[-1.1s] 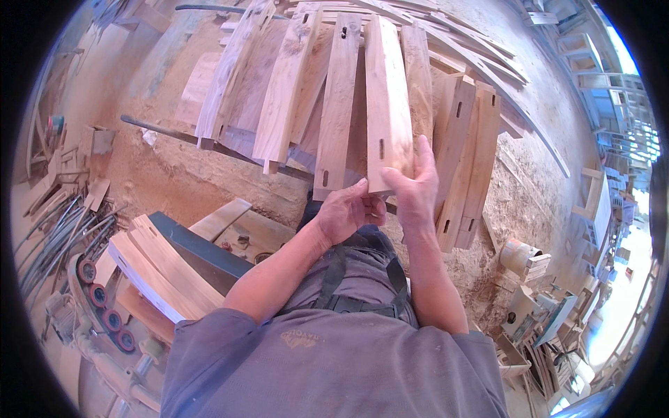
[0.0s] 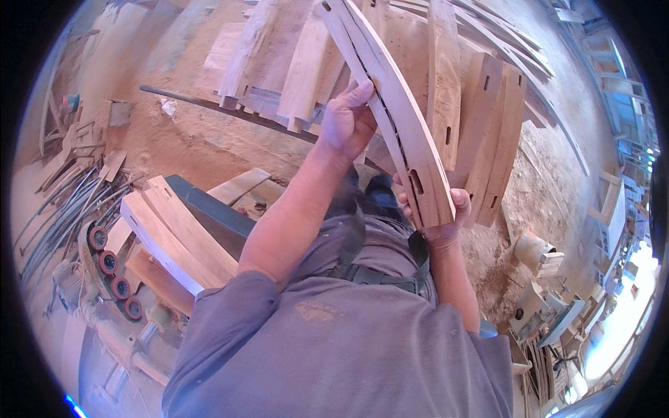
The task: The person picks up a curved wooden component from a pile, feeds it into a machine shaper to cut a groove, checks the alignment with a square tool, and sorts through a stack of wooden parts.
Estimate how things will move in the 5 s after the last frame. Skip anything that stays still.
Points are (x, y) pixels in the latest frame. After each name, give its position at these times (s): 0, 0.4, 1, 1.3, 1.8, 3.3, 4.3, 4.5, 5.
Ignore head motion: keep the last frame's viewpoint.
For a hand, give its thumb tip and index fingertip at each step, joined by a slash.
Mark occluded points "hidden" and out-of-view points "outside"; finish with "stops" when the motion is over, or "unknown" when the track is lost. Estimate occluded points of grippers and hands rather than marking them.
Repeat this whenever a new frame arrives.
curved slotted wooden rail with a long dark crack: (387, 109) (368, 102) (394, 95) (403, 99) (410, 94) (421, 75) (421, 75) (421, 75) hidden
smooth pale curved slotted wooden rail: (444, 84) (444, 84) (450, 80) (472, 92) (468, 104) (244, 111) (158, 279) (153, 278) (140, 263)
left hand: (366, 82)/(382, 74) (355, 89)/(355, 72) (401, 90)/(381, 67) (407, 90)/(383, 67) (432, 85)/(441, 89) (261, 107)/(243, 103) (176, 267)/(167, 266) (173, 261)/(166, 265) (174, 256)/(160, 254)
right hand: (459, 192)/(408, 164) (438, 180)/(403, 165) (422, 147)/(464, 128) (482, 166)/(462, 136) (469, 204)/(450, 162) (351, 180)/(343, 135) (244, 236)/(234, 221) (213, 276)/(208, 258) (194, 250)/(187, 250)

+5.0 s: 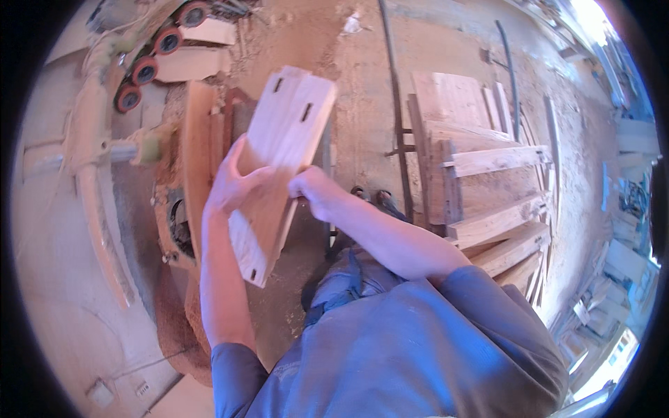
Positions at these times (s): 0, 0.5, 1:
smooth pale curved slotted wooden rail: (258, 159) (244, 162) (259, 152)
right hand: (289, 194)/(283, 184) (288, 203)/(283, 204) (364, 113)/(361, 107)

